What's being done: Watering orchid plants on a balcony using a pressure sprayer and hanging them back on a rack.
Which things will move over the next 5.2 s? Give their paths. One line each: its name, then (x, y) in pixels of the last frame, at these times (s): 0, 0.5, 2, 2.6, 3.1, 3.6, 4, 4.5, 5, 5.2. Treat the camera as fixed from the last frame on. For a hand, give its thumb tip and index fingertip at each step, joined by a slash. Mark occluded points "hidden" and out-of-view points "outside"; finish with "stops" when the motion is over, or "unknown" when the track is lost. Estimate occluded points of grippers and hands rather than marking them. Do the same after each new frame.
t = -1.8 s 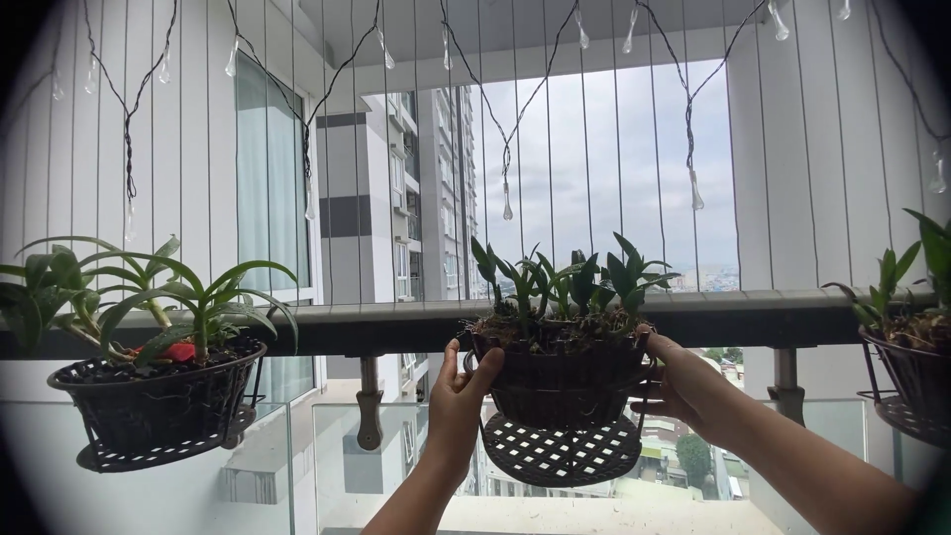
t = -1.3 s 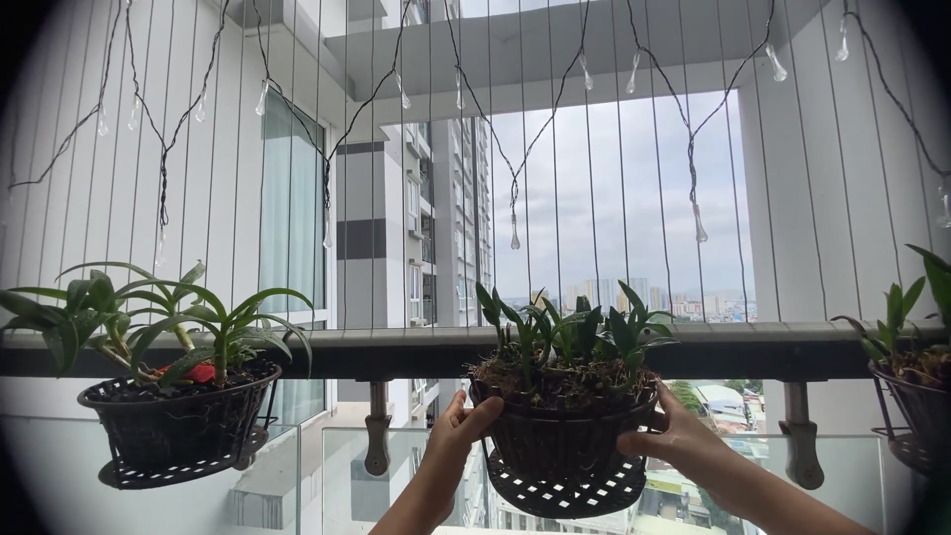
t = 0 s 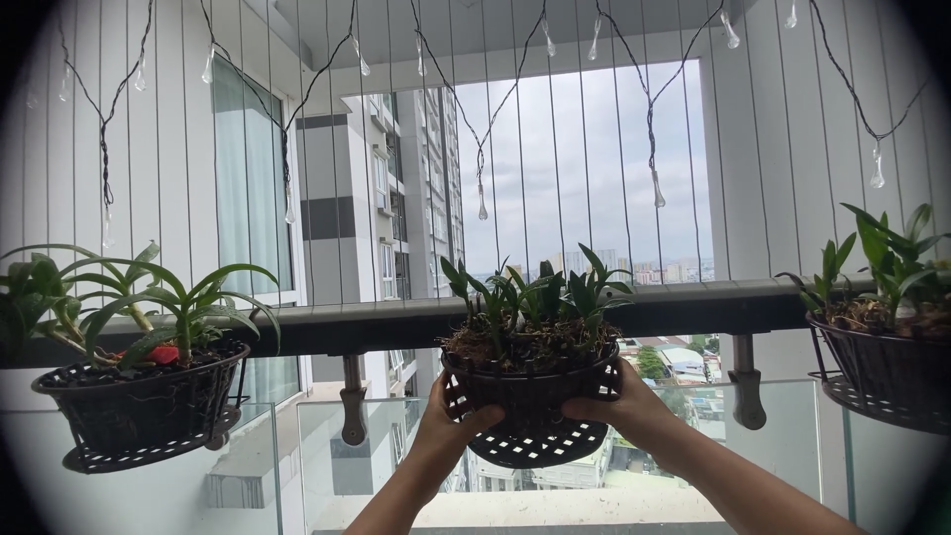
dark slatted orchid basket with short leaves: (530, 380) (532, 378) (508, 371) (508, 371) (508, 371) (508, 371) (508, 371) (508, 371) hidden hidden
dark slatted orchid basket with a tall shoot: (884, 351) (884, 351) (884, 351) (884, 351) outside outside outside outside outside outside
left hand: (499, 408)/(468, 365) (500, 411)/(465, 370) (767, 316)/(749, 268) (838, 283)/(796, 314) (842, 281)/(874, 327) (870, 279)/(814, 305) (924, 286)/(867, 284) outside/(833, 232) outside outside
right hand: (563, 409)/(580, 363) (564, 413)/(585, 361) (816, 319)/(799, 311) outside outside outside outside outside outside outside

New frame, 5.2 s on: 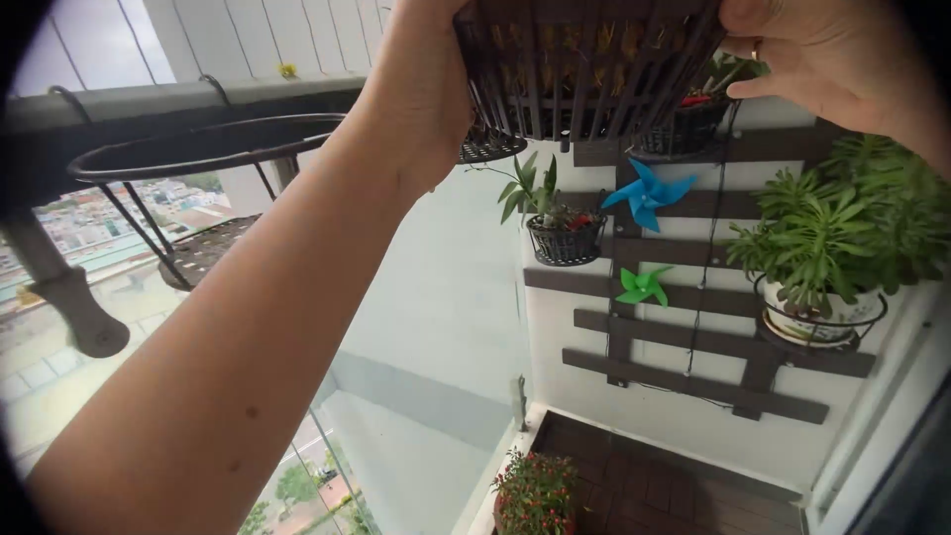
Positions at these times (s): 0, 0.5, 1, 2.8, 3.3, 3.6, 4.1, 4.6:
dark slatted orchid basket with a tall shoot: (591, 45) (689, 401) (623, 527) outside stops
left hand: outside (637, 393)/(634, 377) (593, 533)/(577, 513) outside outside outside outside outside
right hand: (720, 41)/(715, 8) (731, 437)/(732, 394) outside outside unknown

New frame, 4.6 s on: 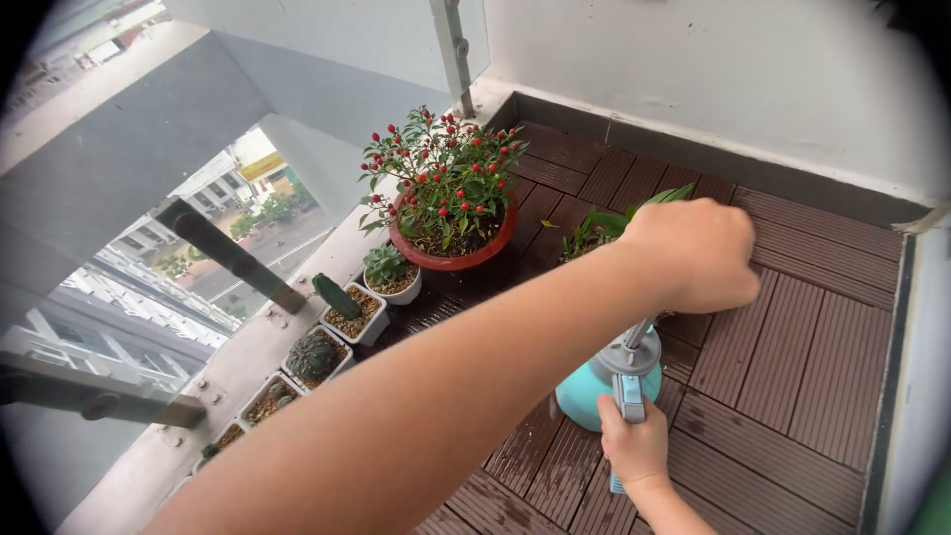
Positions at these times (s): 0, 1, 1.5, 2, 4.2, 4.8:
turquoise pressure sprayer: (614, 377) (624, 376) (616, 359) (635, 350) (601, 399) (607, 398)
left hand: (724, 274)/(719, 278) (669, 326)/(663, 346) (673, 280)/(680, 303) (667, 299)/(654, 319) (566, 362)/(633, 391) (569, 379)/(631, 409)
right hand: (605, 403)/(616, 431) (604, 398)/(620, 422) (593, 399)/(606, 418) (601, 390)/(608, 409) (651, 355)/(618, 380) (659, 351)/(620, 379)

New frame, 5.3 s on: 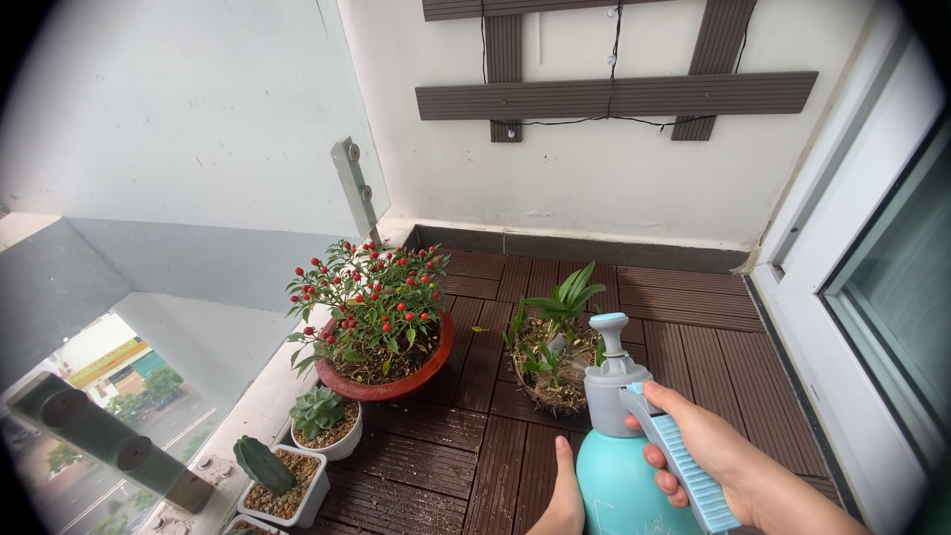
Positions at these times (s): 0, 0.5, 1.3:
turquoise pressure sprayer: (626, 449) (634, 437) (655, 427)
right hand: (647, 383)/(624, 427) (656, 372)/(633, 416) (677, 359)/(653, 406)

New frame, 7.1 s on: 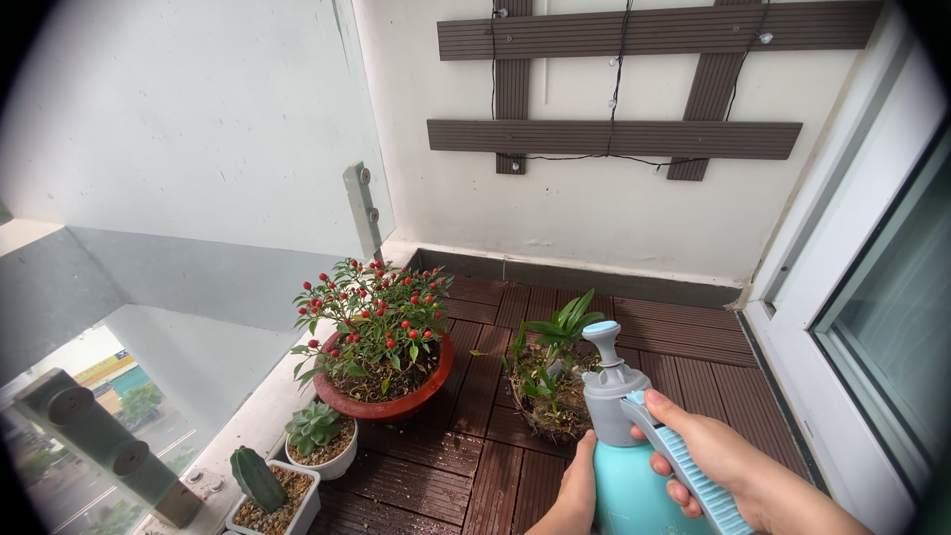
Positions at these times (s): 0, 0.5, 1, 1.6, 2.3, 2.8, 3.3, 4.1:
turquoise pressure sprayer: (632, 455) (647, 454) (646, 475) (649, 483) (667, 482) (676, 459) (693, 459) (693, 480)
right hand: (651, 389)/(629, 436) (651, 375)/(641, 432) (653, 393)/(646, 453) (659, 401)/(653, 464) (682, 401)/(670, 461) (697, 379)/(678, 437) (714, 378)/(694, 438) (714, 401)/(700, 461)

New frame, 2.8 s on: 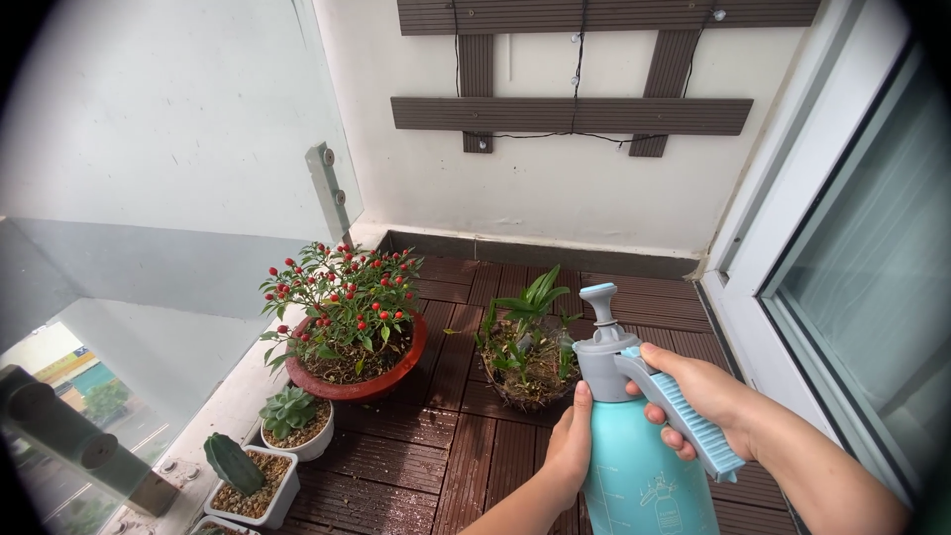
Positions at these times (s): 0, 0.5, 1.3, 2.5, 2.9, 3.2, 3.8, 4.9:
turquoise pressure sprayer: (627, 415) (641, 413) (642, 432) (659, 401) (630, 427) (611, 437) (610, 438) (651, 428)
left hand: (579, 381)/(598, 407) (588, 380)/(605, 405) (594, 401)/(613, 433) (608, 365)/(625, 392) (579, 400)/(602, 421) (562, 413)/(585, 433) (562, 411)/(587, 442) (602, 393)/(617, 421)
right hand: (644, 343)/(628, 395) (658, 341)/(641, 395) (659, 361)/(647, 415) (685, 330)/(661, 383) (642, 359)/(630, 412) (619, 372)/(611, 424) (620, 373)/(610, 423) (670, 361)/(651, 411)

